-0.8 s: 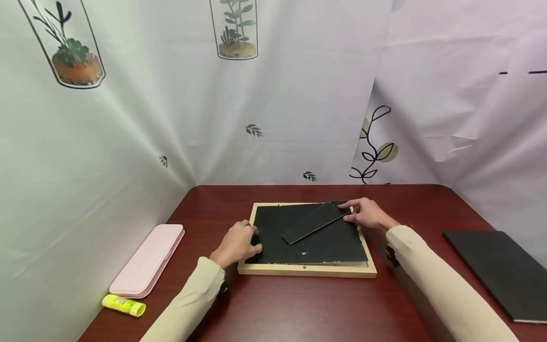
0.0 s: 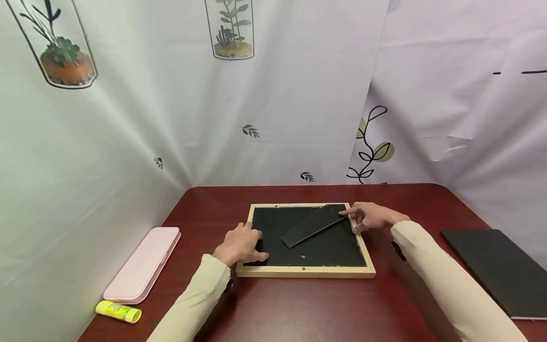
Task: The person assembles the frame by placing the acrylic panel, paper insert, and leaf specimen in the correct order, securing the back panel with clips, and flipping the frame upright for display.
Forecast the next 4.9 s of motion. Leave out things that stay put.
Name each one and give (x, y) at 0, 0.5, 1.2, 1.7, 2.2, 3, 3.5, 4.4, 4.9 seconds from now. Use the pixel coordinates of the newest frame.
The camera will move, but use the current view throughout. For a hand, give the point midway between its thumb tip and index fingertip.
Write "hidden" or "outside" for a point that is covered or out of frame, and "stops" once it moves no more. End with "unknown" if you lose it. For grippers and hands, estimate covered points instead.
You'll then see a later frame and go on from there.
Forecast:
left hand: (260, 252) (263, 255) (264, 255) (264, 252) (271, 253) (275, 254) (276, 255) (242, 243) (243, 243)
right hand: (345, 225) (347, 227) (344, 225) (344, 224) (344, 225) (345, 227) (338, 229) (327, 246) (326, 245)

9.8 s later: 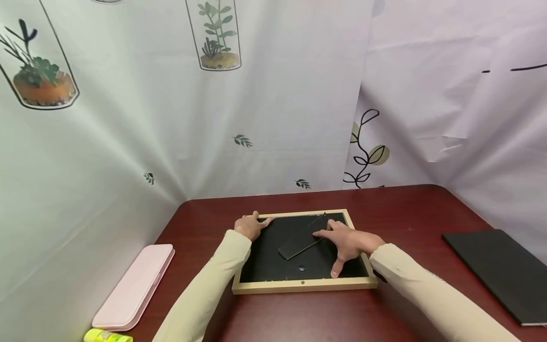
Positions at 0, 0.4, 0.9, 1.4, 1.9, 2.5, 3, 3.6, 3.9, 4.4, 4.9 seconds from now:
left hand: (260, 224) (260, 224) (254, 238) (274, 249) (292, 232) (295, 219) (300, 224) (301, 227) (302, 228) (302, 229) (297, 230)
right hand: (321, 259) (320, 256) (329, 232) (338, 198) (318, 176) (322, 206) (328, 224) stops

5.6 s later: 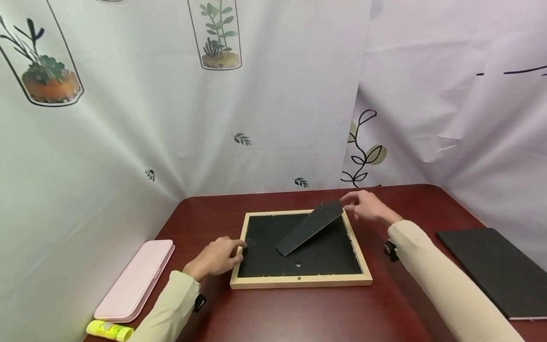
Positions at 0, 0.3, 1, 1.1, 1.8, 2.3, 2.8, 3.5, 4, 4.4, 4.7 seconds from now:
black back panel with stand: (298, 243) (298, 243) (298, 243) (298, 243) (299, 243) (288, 222) (273, 197) (274, 187) (320, 202) (324, 205) (327, 209)
light wooden picture frame: (299, 246) (299, 246) (297, 246) (298, 246) (298, 245) (286, 225) (271, 199) (268, 191) (295, 186) stops
left hand: (240, 256) (242, 256) (245, 255) (246, 254) (244, 251) (233, 213) (246, 188) (272, 193) (310, 208) (313, 210) (299, 223)
right hand: (343, 206) (325, 218) (303, 233) (301, 235) (295, 236) (296, 214) (289, 197) (289, 193) (314, 203) (317, 204) (330, 196)

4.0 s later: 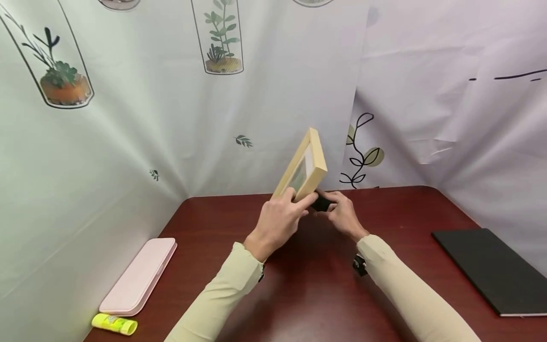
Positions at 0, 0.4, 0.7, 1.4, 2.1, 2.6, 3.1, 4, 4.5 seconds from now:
light wooden picture frame: (294, 186) (296, 189) (297, 189) (296, 191) (293, 195) (290, 198) (291, 200) (298, 197) (300, 194)
left hand: (308, 206) (312, 208) (298, 221) (284, 226) (300, 233) (320, 240) (302, 229) (252, 209) (255, 206)
right hand: (313, 202) (316, 204) (329, 196) (315, 174) (333, 161) (332, 168) (329, 182) (335, 184) (337, 186)

